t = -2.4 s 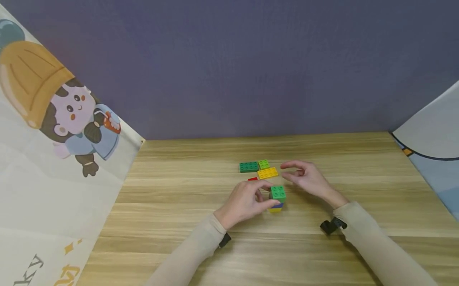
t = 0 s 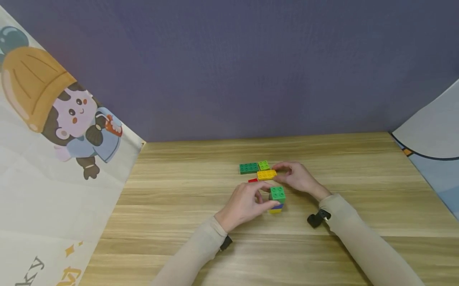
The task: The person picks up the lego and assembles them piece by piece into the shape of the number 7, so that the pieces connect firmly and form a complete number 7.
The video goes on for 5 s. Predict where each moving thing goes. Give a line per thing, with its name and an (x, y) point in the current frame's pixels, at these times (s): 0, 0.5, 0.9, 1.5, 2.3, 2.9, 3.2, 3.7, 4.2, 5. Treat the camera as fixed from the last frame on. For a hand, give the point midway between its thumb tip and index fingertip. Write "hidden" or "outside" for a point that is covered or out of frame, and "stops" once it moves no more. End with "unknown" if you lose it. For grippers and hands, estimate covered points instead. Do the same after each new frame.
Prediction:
long yellow lego brick: (267, 175) (266, 176) (267, 174) (268, 171) (269, 171) (270, 172) (270, 172) (271, 173) (273, 175) (271, 191)
right hand: (276, 174) (275, 175) (277, 175) (278, 173) (280, 174) (281, 175) (282, 177) (283, 177) (286, 179) (284, 194)

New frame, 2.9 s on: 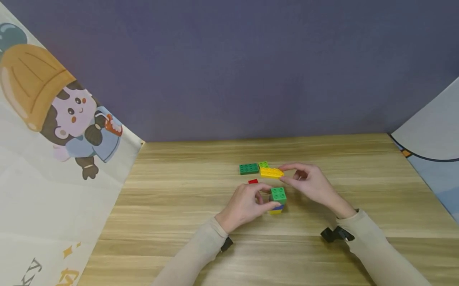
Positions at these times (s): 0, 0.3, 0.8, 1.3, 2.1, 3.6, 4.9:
long yellow lego brick: (271, 172) (272, 173) (273, 174) (274, 176) (273, 191) (271, 198) (274, 193)
right hand: (282, 176) (283, 177) (284, 178) (287, 179) (285, 195) (283, 203) (286, 200)

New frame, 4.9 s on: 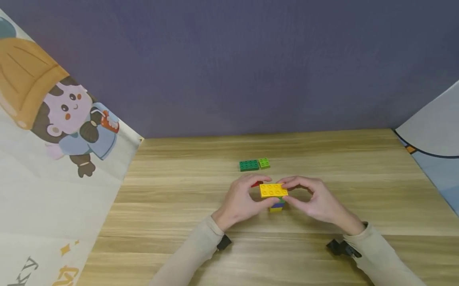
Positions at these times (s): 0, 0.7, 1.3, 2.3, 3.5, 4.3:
left hand: (278, 192) (281, 198) (280, 199) (280, 199) (258, 184) (259, 185)

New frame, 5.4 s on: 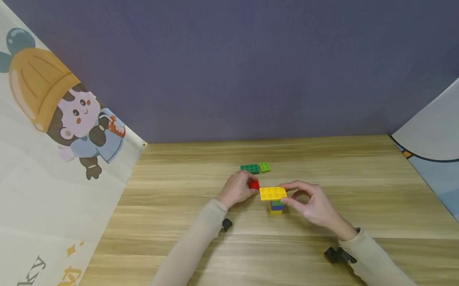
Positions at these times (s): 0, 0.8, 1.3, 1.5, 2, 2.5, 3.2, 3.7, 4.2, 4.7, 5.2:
small red lego brick: (255, 185) (254, 184) (253, 182) (252, 182) (253, 182) (252, 183) (251, 190) (252, 192) (252, 194) stops
left hand: (261, 188) (261, 186) (260, 185) (260, 185) (260, 184) (259, 184) (259, 193) (260, 196) (260, 197) (261, 198) (264, 200)

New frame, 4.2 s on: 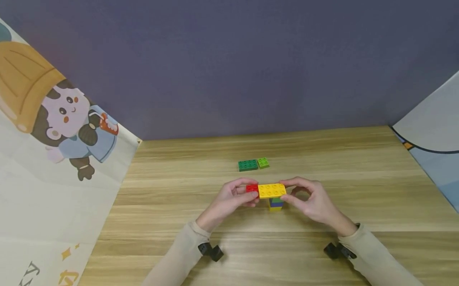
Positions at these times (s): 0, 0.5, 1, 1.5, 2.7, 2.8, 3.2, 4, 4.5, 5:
right hand: (284, 193) (284, 193) (284, 193) (284, 192) (284, 192) (284, 191) (286, 187) (287, 179) (284, 174) (274, 168)

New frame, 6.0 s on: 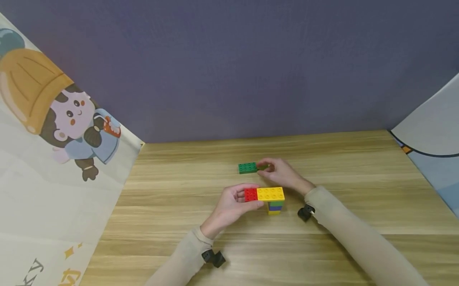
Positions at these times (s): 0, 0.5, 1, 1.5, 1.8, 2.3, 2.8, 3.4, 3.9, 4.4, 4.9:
long dark green lego brick: (247, 168) (248, 167) (248, 168) (248, 168) (248, 166) (249, 167) (249, 168) (248, 169) (252, 166) (256, 166) (258, 166)
right hand: (259, 170) (256, 168) (254, 169) (255, 168) (256, 166) (257, 166) (258, 168) (257, 169) (261, 167) (266, 167) (269, 168)

